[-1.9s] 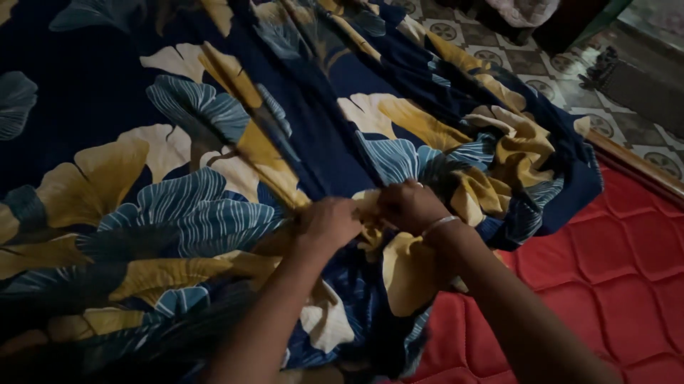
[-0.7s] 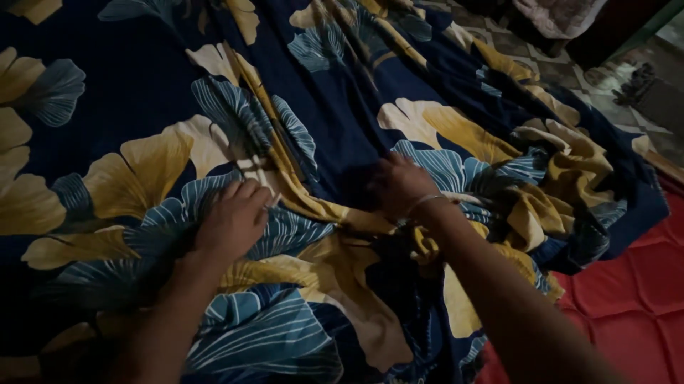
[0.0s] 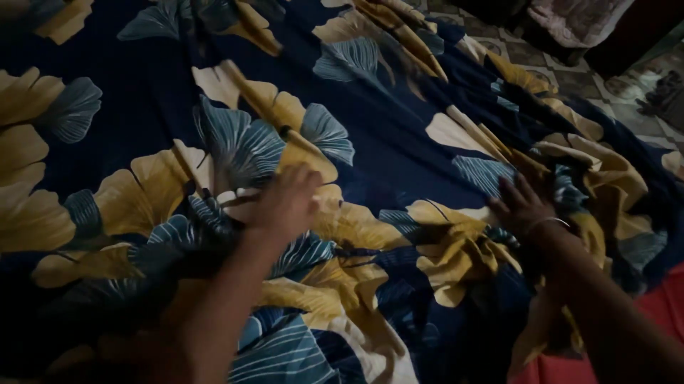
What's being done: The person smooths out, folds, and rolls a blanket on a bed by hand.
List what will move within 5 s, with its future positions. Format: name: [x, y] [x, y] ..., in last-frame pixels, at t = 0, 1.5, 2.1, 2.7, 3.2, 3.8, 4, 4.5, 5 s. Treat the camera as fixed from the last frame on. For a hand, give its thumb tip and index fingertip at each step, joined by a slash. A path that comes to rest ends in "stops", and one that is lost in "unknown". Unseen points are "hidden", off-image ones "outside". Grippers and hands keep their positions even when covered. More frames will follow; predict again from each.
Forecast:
navy blanket with yellow and teal leaf print: [331, 187] [368, 201] [360, 200] [366, 209] [367, 209] [371, 199] [370, 197] [363, 194] [366, 192]
left hand: [315, 204]/[318, 182] [403, 198]/[397, 172] [399, 187]/[392, 161] [391, 190]/[383, 163] [389, 191]/[382, 165] [389, 192]/[380, 166] [389, 191]/[380, 165] [393, 187]/[385, 166] [534, 207]/[519, 189]
right hand: [501, 222]/[487, 199] [444, 197]/[439, 185] [438, 185]/[443, 160] [432, 186]/[438, 159] [435, 184]/[440, 159] [436, 184]/[442, 157] [438, 183]/[444, 155] [459, 188]/[457, 163] [538, 203]/[536, 170]

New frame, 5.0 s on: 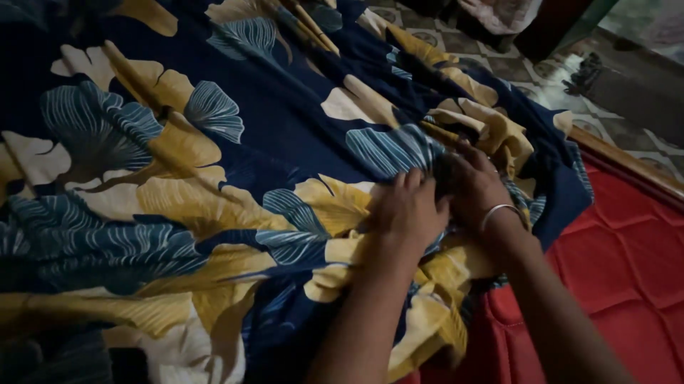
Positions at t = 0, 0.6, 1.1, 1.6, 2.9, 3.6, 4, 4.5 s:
navy blanket with yellow and teal leaf print: [262, 192] [272, 175] [288, 173] [298, 183] [302, 173] [302, 164] stops
left hand: [444, 196]/[430, 178] [453, 173]/[421, 164] [452, 169]/[423, 167] [447, 166]/[431, 163] [466, 129]/[464, 128] [494, 159]/[481, 149] [493, 161]/[491, 158] [509, 155]/[496, 148]
right hand: [447, 192]/[442, 155] [471, 165]/[464, 147] [470, 163]/[464, 147] [469, 158]/[464, 142] [585, 163]/[582, 153] [514, 159]/[535, 139] [534, 152]/[551, 142] [534, 154]/[565, 151]

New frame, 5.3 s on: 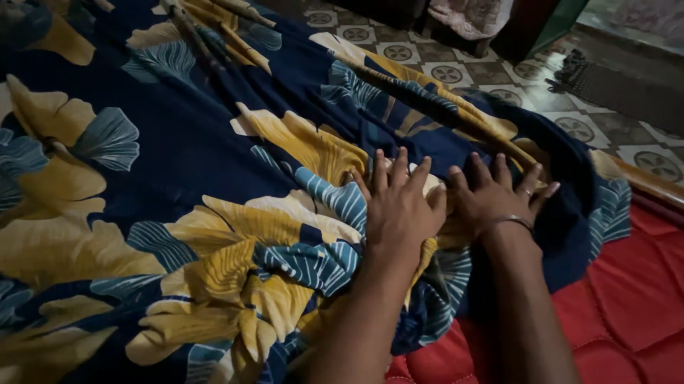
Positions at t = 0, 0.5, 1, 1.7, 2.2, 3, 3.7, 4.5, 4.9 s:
navy blanket with yellow and teal leaf print: [224, 203] [226, 205] [229, 207] [205, 208] [189, 208] [177, 219] [165, 230] [201, 215] [201, 210]
left hand: [439, 189]/[425, 158] [437, 191]/[426, 159] [436, 180]/[429, 157] [426, 244]/[409, 229] [413, 209]/[400, 204] [346, 296]/[334, 294] [282, 300]/[264, 286] [445, 257]/[451, 243] [525, 277]/[488, 220]
right hand: [451, 177]/[475, 155] [452, 174]/[480, 153] [455, 187]/[464, 164] [456, 246]/[449, 222] [523, 280]/[501, 266] [376, 286]/[370, 240] [315, 299]/[324, 290] [569, 218]/[658, 210] [505, 185]/[534, 162]

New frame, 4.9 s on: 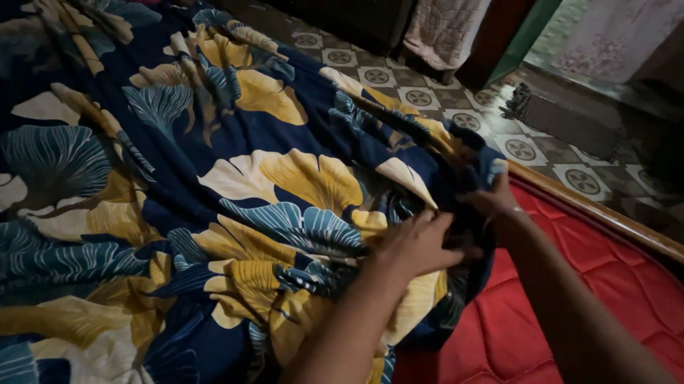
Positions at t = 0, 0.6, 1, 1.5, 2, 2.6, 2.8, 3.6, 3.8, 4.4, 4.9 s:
navy blanket with yellow and teal leaf print: [224, 203] [228, 200] [243, 204] [258, 210] [270, 216] [274, 218] [274, 218] [270, 214] [266, 221] [269, 223] [272, 228]
left hand: [470, 253]/[448, 215] [454, 205]/[437, 200] [511, 313]/[493, 285] [608, 348]/[601, 333] [452, 254]/[453, 240] [421, 275]/[398, 246] [419, 319]/[410, 273] [467, 349]/[476, 336] [406, 294]/[406, 272] [394, 286]/[382, 289] [397, 286]/[384, 283]
right hand: [463, 193]/[484, 177] [574, 218]/[567, 227] [603, 242]/[655, 235] [538, 194]/[544, 197] [497, 228]/[494, 221] [433, 258]/[430, 227] [483, 243]/[476, 219] [440, 248]/[443, 229] [450, 252]/[449, 223] [396, 255]/[403, 223] [398, 253]/[405, 222]

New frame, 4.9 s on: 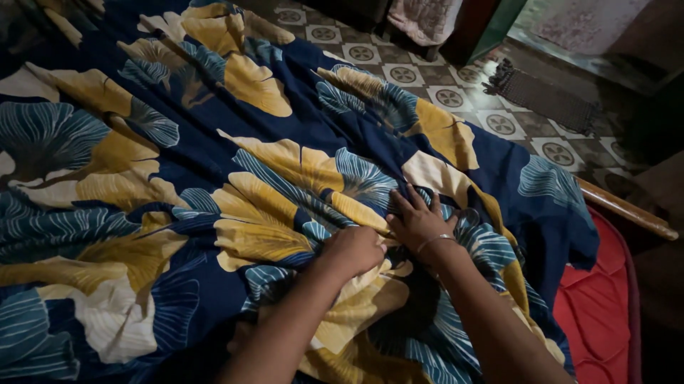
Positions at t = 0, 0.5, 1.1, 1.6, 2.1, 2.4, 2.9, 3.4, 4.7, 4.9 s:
navy blanket with yellow and teal leaf print: [267, 197] [270, 198] [272, 199] [271, 203] [271, 207] [268, 207] [261, 214] [251, 210] [245, 199] [245, 196]
left hand: [387, 248]/[374, 247] [384, 252]/[378, 253] [383, 244]/[380, 238] [380, 241]/[375, 237] [382, 244]/[375, 238] [378, 249]/[373, 241] [320, 213]/[307, 209] [284, 264]/[277, 260] [124, 237]/[147, 226] [112, 256]/[120, 255]
right hand: [387, 220]/[394, 191] [383, 231]/[392, 197] [381, 233]/[387, 196] [381, 213]/[389, 185] [385, 213]/[388, 192] [383, 214]/[392, 188] [334, 223]/[336, 215] [296, 265]/[295, 259] [171, 247]/[182, 240] [170, 264]/[160, 260]

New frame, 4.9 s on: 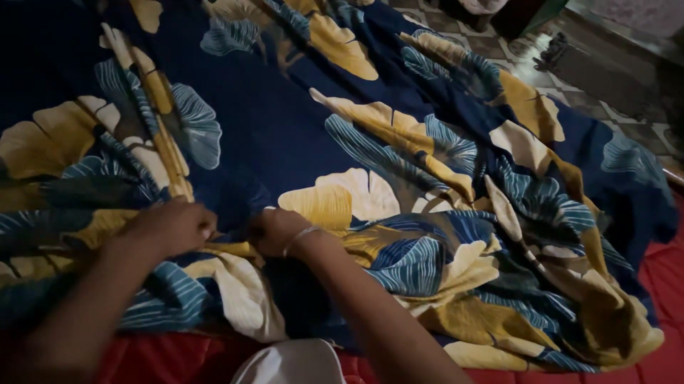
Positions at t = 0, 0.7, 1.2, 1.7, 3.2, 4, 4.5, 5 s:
navy blanket with yellow and teal leaf print: [326, 176] [320, 178] [329, 178] [333, 179] [327, 168] [343, 163] [346, 164] [361, 172]
left hand: [203, 230]/[208, 229] [321, 172]/[322, 162] [319, 229]/[324, 189] [406, 199]/[406, 167] [524, 199]/[525, 175] [563, 201]/[554, 185] [565, 252]/[555, 236] [619, 276]/[591, 275]
right hand: [255, 241]/[244, 236] [367, 175]/[370, 152] [373, 225]/[374, 188] [462, 181]/[482, 159] [560, 203]/[576, 194] [641, 227]/outside [549, 219]/[560, 185] [585, 215]/[608, 195]

